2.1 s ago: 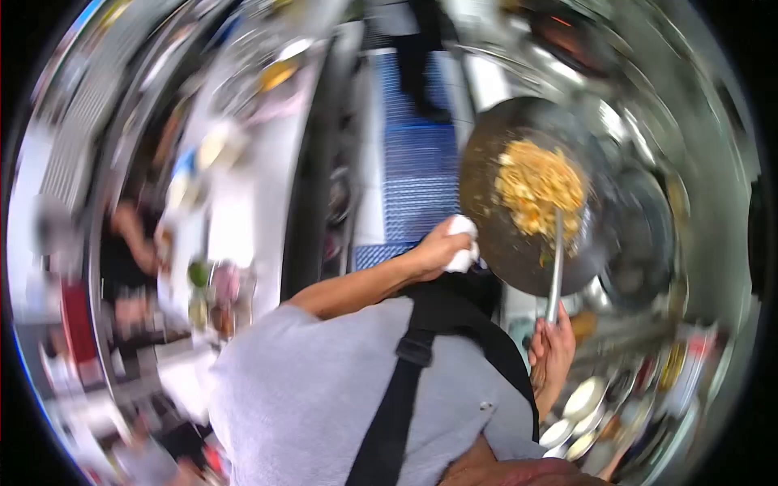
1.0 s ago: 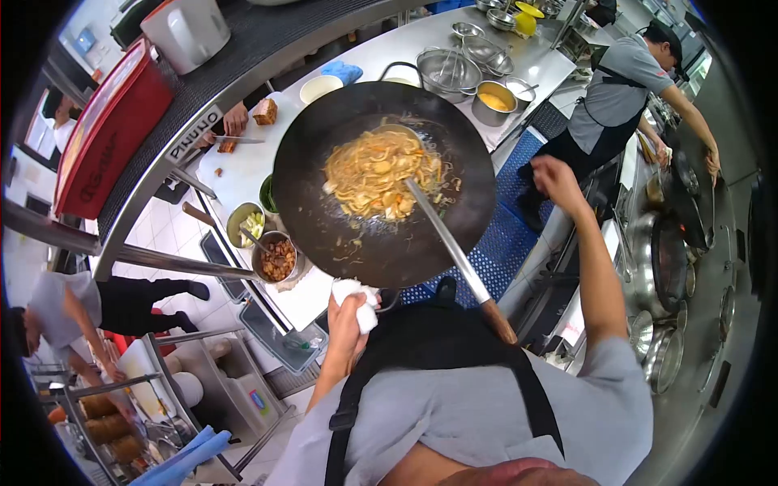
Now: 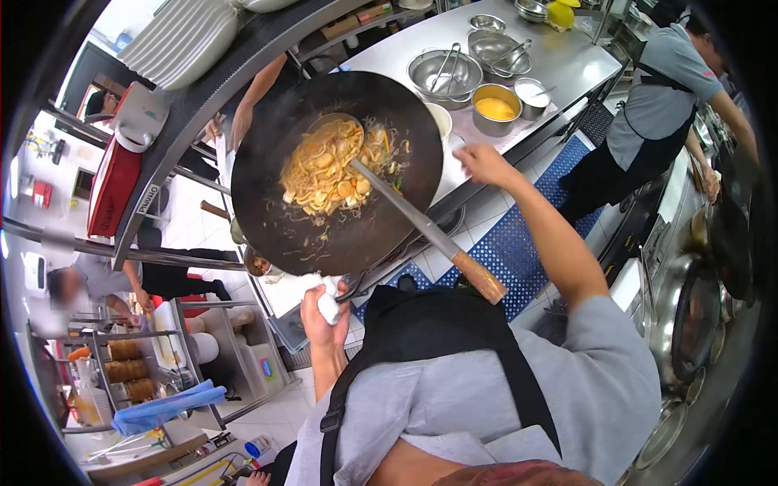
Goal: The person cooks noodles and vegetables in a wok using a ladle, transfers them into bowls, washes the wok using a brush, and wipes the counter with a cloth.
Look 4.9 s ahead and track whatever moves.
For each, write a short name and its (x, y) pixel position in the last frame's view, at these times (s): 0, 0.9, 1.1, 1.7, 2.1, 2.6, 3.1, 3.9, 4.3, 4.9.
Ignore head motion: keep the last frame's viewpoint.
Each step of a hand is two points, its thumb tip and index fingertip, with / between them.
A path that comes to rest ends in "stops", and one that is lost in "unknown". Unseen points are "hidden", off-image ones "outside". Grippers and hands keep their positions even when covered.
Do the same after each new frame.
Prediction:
black wok: (337, 174) (359, 126) (353, 127) (335, 128) (341, 130) (346, 119) (355, 107) (338, 107) stops
long steel ladle with wooden grip: (402, 205) (467, 141) (477, 144) (491, 145) (485, 137) (475, 124) (447, 148) (488, 129) (467, 127) (472, 125)
folded white cloth: (325, 298) (359, 227) (359, 227) (361, 225) (362, 222) (363, 211) (370, 187) (363, 184) stops
stir-fried noodles: (334, 166) (385, 122) (389, 125) (392, 127) (399, 131) (399, 126) (398, 126) (397, 121) (391, 123) (393, 129)
left hand: (316, 285)/(321, 281) (361, 220)/(355, 210) (361, 220)/(355, 209) (362, 219)/(350, 211) (363, 216)/(353, 210) (363, 205)/(357, 199) (369, 178)/(358, 175) (362, 177)/(348, 175) (359, 179)/(346, 177) (357, 181)/(344, 177)
right hand: (453, 157)/(457, 158) (511, 207)/(500, 181) (517, 207)/(506, 181) (523, 211)/(515, 181) (518, 213)/(518, 177) (517, 198)/(512, 160) (494, 183)/(476, 169) (530, 203)/(526, 166) (515, 201)/(509, 167) (538, 182)/(524, 154)

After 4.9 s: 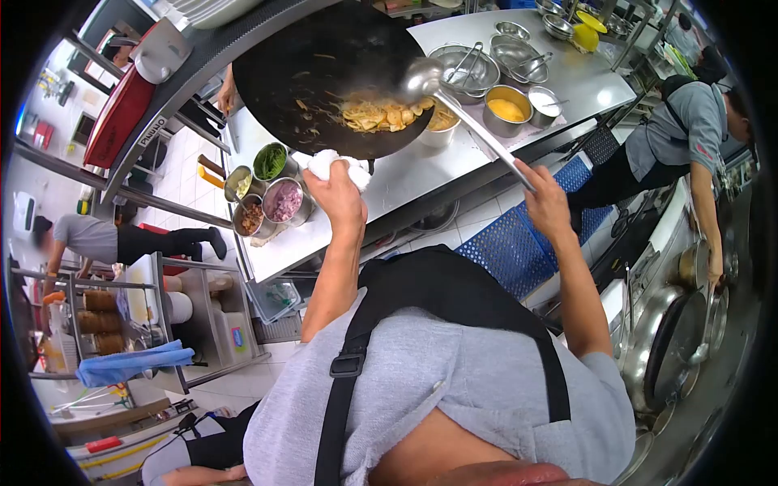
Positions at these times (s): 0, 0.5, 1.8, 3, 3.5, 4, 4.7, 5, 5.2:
long steel ladle with wooden grip: (469, 122) (476, 128) (500, 138) (475, 127) (497, 132) (470, 140) (479, 131) (491, 138) (504, 136)
folded white cloth: (339, 168) (341, 166) (340, 164) (343, 163) (342, 158) (340, 153) (338, 160) (340, 157) (342, 152)
stir-fried noodles: (384, 113) (381, 114) (392, 110) (402, 114) (411, 113) (437, 115) stops
left hand: (338, 161)/(326, 155) (341, 161)/(328, 156) (341, 157)/(326, 154) (341, 156)/(329, 152) (342, 150)/(327, 149) (339, 145)/(328, 143) (337, 152)/(326, 148) (339, 149)/(327, 146) (339, 143)/(325, 143)
right hand: (529, 191)/(519, 160) (534, 198)/(525, 168) (558, 211)/(549, 182) (536, 190)/(523, 160) (554, 198)/(543, 168) (534, 210)/(523, 182) (534, 195)/(525, 166) (544, 205)/(536, 174) (560, 207)/(552, 175)

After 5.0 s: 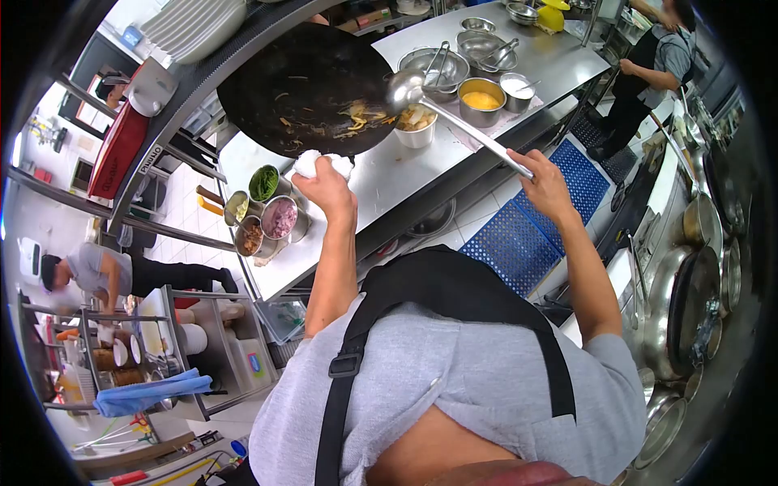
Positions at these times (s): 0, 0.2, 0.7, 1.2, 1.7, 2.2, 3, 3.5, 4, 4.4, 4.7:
black wok: (309, 91) (311, 89) (309, 91) (311, 90) (304, 94) (322, 98) (555, 466) (540, 484) (547, 480) stops
long steel ladle with wooden grip: (462, 125) (474, 120) (441, 131) (459, 131) (441, 110) (469, 188) outside outside outside outside outside
folded white cloth: (323, 164) (325, 160) (327, 161) (328, 161) (318, 173) (337, 174) (522, 444) (519, 454) (523, 453) (537, 371) (537, 364)
left hand: (321, 156)/(310, 156) (321, 151)/(308, 153) (323, 154)/(311, 154) (326, 153)/(312, 152) (316, 165)/(301, 164) (312, 173)/(303, 167) (514, 463)/(521, 444) (520, 476)/(520, 476) (532, 471)/(529, 467) (556, 391)/(563, 377) (549, 381)/(564, 370)
right hand: (526, 180)/(511, 151) (541, 178)/(527, 148) (507, 184)/(494, 155) (530, 187)/(513, 159) (499, 168)/(489, 141) (459, 300)/(473, 273) outside outside outside outside outside

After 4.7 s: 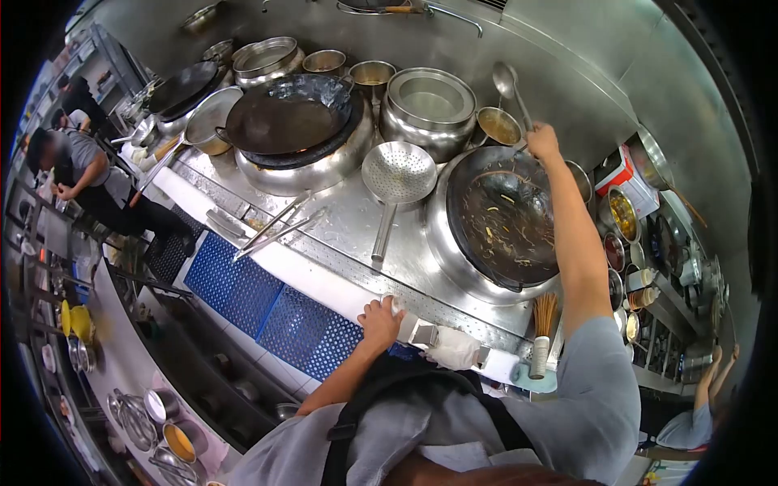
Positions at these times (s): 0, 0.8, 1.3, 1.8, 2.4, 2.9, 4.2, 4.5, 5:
long steel ladle with wooden grip: (521, 107) (467, 130) (551, 194) (583, 213) (494, 128) (517, 152) (518, 247) (514, 254) (513, 251)
perforated steel skimmer: (397, 182) (395, 183) (491, 193) (502, 206) (413, 184) (400, 184) stops
bamboo wok brush: (542, 337) (542, 337) (542, 337) (542, 337) (542, 337) (542, 337) (552, 225) (547, 218) (545, 220)
left hand: (404, 311)/(388, 295) (390, 233)/(390, 240) (493, 246)/(491, 249) (502, 261)/(497, 259) (405, 235)/(407, 232) (375, 235)/(360, 226) (491, 283)/(485, 269) (484, 288)/(481, 267) (489, 282)/(481, 273)
right hand: (529, 134)/(530, 127) (475, 148)/(475, 148) (572, 227)/(564, 220) (577, 274)/(587, 253) (498, 156)/(497, 152) (535, 169)/(533, 170) (567, 259)/(571, 240) (560, 239)/(562, 225) (561, 245)/(562, 231)

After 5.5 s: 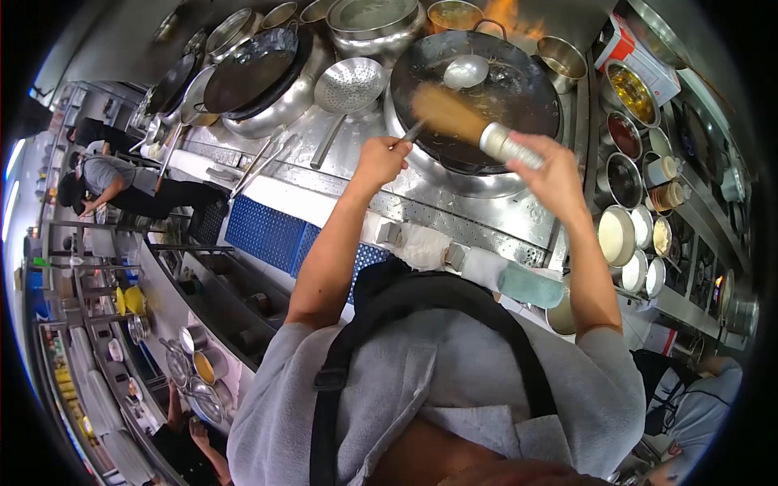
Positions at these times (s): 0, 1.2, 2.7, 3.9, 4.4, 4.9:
long steel ladle with wooden grip: (432, 111) (433, 158) (415, 207) (560, 207) (562, 190) (562, 190)
bamboo wok brush: (477, 130) (480, 102) (498, 83) (518, 68) (481, 64) (462, 65)
left hand: (409, 143)/(408, 151) (376, 210)/(372, 206) (352, 269)/(348, 255) (537, 303)/(549, 293) (481, 176)/(472, 172) (481, 177)/(470, 177)
right hand: (512, 162)/(515, 132) (503, 120)/(498, 102) (516, 90)/(520, 82) (540, 85)/(539, 82) (501, 84)/(501, 77) (463, 95)/(470, 82)

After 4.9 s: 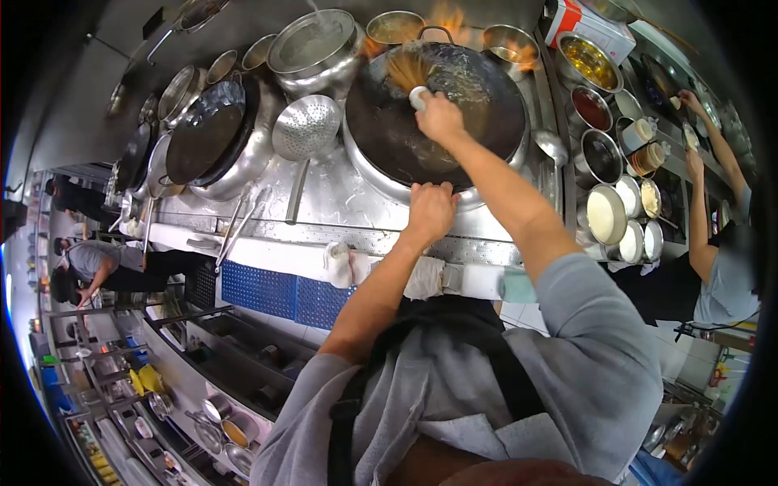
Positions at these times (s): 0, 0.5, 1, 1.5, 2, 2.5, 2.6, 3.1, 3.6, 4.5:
black wok: (435, 115) (434, 117) (434, 117) (434, 115) (433, 115) (432, 117) (431, 117) (432, 120) (432, 120) (453, 121)
bamboo wok brush: (413, 84) (390, 134) (426, 82) (397, 108) (447, 166) (439, 110) (464, 96) (471, 168) (398, 121) (419, 90)
left hand: (458, 198)/(447, 200) (456, 197)/(447, 199) (455, 194)/(447, 197) (457, 195)/(448, 199) (458, 197)/(449, 200) (458, 196)/(448, 200) (456, 195)/(447, 199) (386, 252)/(383, 246) (418, 258)/(418, 251) (464, 196)/(448, 199)
right hand: (421, 114)/(425, 98) (416, 152)/(415, 138) (445, 105)/(439, 97) (416, 128)/(423, 114) (485, 182)/(474, 159) (467, 128)/(461, 108) (487, 115)/(479, 93) (514, 176)/(496, 154) (423, 142)/(419, 122) (438, 110)/(439, 99)

